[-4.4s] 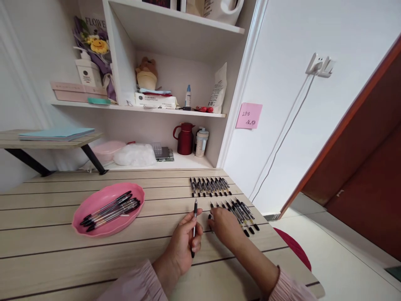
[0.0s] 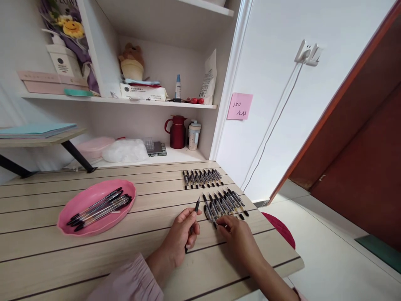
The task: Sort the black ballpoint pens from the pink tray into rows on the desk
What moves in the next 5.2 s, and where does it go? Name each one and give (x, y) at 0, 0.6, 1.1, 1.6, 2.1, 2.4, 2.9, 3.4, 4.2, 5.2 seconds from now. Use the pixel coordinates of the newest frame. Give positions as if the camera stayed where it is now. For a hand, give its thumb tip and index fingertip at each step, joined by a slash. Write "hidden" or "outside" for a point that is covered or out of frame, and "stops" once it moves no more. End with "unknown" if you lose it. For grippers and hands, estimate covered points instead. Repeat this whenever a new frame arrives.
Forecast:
black ballpoint pen: (192, 223) (192, 224) (193, 223) (192, 224) (199, 214) (200, 208) (202, 210) stops
left hand: (196, 213)/(201, 214) (197, 213)/(201, 214) (197, 213)/(201, 214) (197, 215)/(200, 212) (203, 207)/(201, 208) (200, 203)/(200, 203) (200, 203)/(197, 200) (202, 200)/(200, 195) (204, 203)/(205, 202) (203, 202)/(204, 201)
right hand: (222, 227)/(217, 229) (216, 222)/(214, 226) (213, 221)/(212, 224) (221, 230)/(218, 233) (230, 246)/(225, 252) (229, 246)/(226, 252) (230, 247)/(226, 252) (222, 226)/(223, 232) (219, 225)/(220, 230) (240, 230)/(240, 237)

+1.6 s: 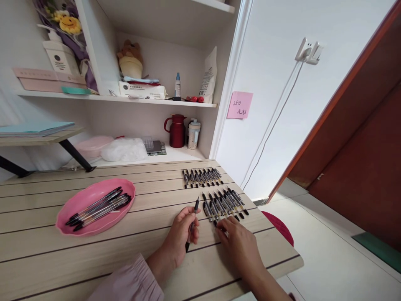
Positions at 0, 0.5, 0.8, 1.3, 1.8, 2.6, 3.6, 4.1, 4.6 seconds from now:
black ballpoint pen: (192, 223) (199, 213) (200, 207) stops
left hand: (198, 214)/(200, 211) (203, 206)/(201, 208) (200, 202)/(200, 202) (201, 202)/(197, 199) (202, 199)/(200, 194) (204, 202)/(206, 201) (203, 201)/(204, 200) (163, 187)/(164, 182) unknown
right hand: (221, 229)/(219, 232) (230, 244)/(225, 251) (230, 244)/(226, 251) (230, 245)/(227, 251) (222, 225)/(223, 231) (219, 224)/(220, 229) (240, 229)/(240, 236) (237, 234)/(239, 246) (236, 237)/(240, 250)

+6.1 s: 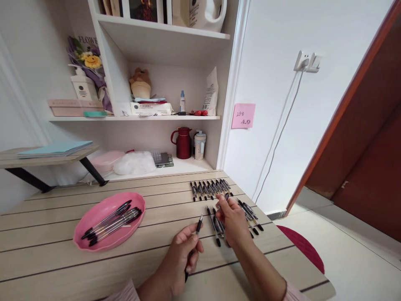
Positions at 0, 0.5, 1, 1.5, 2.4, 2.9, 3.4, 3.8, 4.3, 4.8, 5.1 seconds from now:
black ballpoint pen: (193, 247) (186, 243) (186, 241) (186, 242) (190, 246) stops
clear pen cap with black clip: (226, 197) (207, 217) (207, 223) (208, 224) hidden hidden hidden hidden hidden (209, 227) (209, 227)
left hand: (199, 236)/(201, 226) (191, 229)/(192, 220) (191, 230)/(192, 221) (192, 230)/(192, 220) (198, 235)/(198, 231) (197, 234)/(199, 231) (197, 234)/(199, 232) (197, 234)/(198, 231) stops
right hand: (218, 198)/(216, 201) (208, 222)/(209, 219) (210, 217)/(211, 219) (208, 225)/(212, 226) (195, 213)/(200, 220) (197, 212)/(199, 219) (196, 213)/(198, 220) (196, 213)/(196, 216) (195, 212)/(197, 218) (206, 206)/(210, 206) (213, 224)/(212, 223)

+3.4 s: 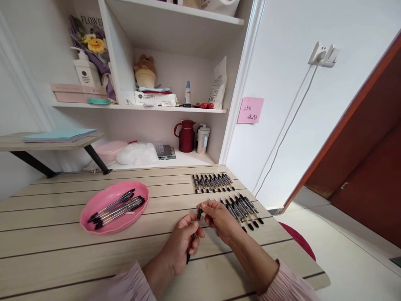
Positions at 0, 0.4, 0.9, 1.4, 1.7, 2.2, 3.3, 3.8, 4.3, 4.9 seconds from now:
black ballpoint pen: (194, 234) (193, 233) (192, 233) (192, 232) (193, 232) (193, 232) (200, 220) (205, 216) stops
left hand: (200, 223)/(201, 221) (199, 222)/(201, 220) (199, 221)/(200, 218) (199, 221)/(200, 217) (199, 222)/(200, 217) (199, 222)/(201, 217) (203, 213)/(202, 207) (205, 209)/(203, 204) stops
right hand: (200, 203)/(201, 210) (199, 203)/(199, 206) (199, 202)/(200, 208) (210, 196)/(213, 198) (215, 214)/(214, 214) (221, 231)/(219, 235) (232, 245)/(230, 250) (232, 245)/(231, 251) (229, 231)/(227, 237) (247, 233)/(245, 240)

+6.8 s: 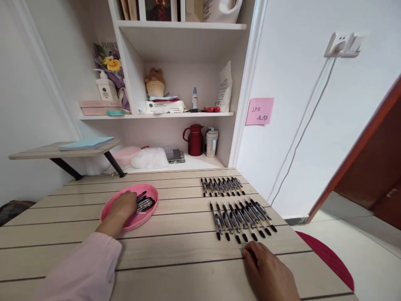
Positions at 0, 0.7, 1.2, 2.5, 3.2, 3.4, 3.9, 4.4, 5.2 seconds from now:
black ballpoint pen: hidden (150, 187) (217, 248) (206, 230) (204, 231) (198, 240) (192, 235) (192, 235) (194, 230)
clear pen cap with black clip: hidden (157, 180) (228, 234) (213, 213) (224, 201) (231, 195) (218, 199) (205, 211) (209, 219)
left hand: (135, 205)/(136, 205) (152, 194)/(154, 192) (222, 251)/(218, 255) (213, 231)/(209, 236) (209, 235)/(210, 230) (204, 231)/(206, 227) (199, 224)/(199, 222) (199, 225)/(198, 223) (204, 221)/(205, 221)
right hand: (248, 251)/(247, 259) (246, 247)/(244, 255) (220, 237)/(220, 245) (209, 218)/(209, 228) (220, 204)/(214, 203) (228, 198)/(225, 195) (218, 206)/(217, 203) (210, 218)/(209, 216) (225, 204)/(222, 209)

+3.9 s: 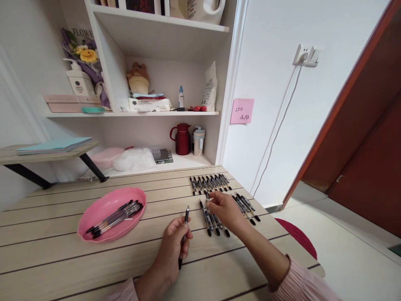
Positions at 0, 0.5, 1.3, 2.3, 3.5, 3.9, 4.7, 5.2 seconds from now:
black ballpoint pen: (184, 237) (183, 236) (186, 231) (191, 220) (191, 224) (198, 225) (200, 231) (200, 231)
clear pen cap with black clip: (208, 197) (196, 210) (200, 217) (200, 217) (200, 217) hidden hidden hidden
left hand: (190, 225)/(190, 222) (190, 225)/(190, 223) (195, 220)/(196, 220) (200, 210)/(200, 211) (201, 214)/(200, 214) (206, 218)/(208, 218) (207, 218)/(209, 224) (207, 218)/(208, 224)
right hand: (209, 204)/(207, 201) (200, 217)/(199, 215) (215, 202)/(212, 206) (213, 206)/(211, 211) (214, 206)/(212, 212) (206, 200)/(209, 211) (207, 200)/(206, 207) (207, 202)/(206, 209)

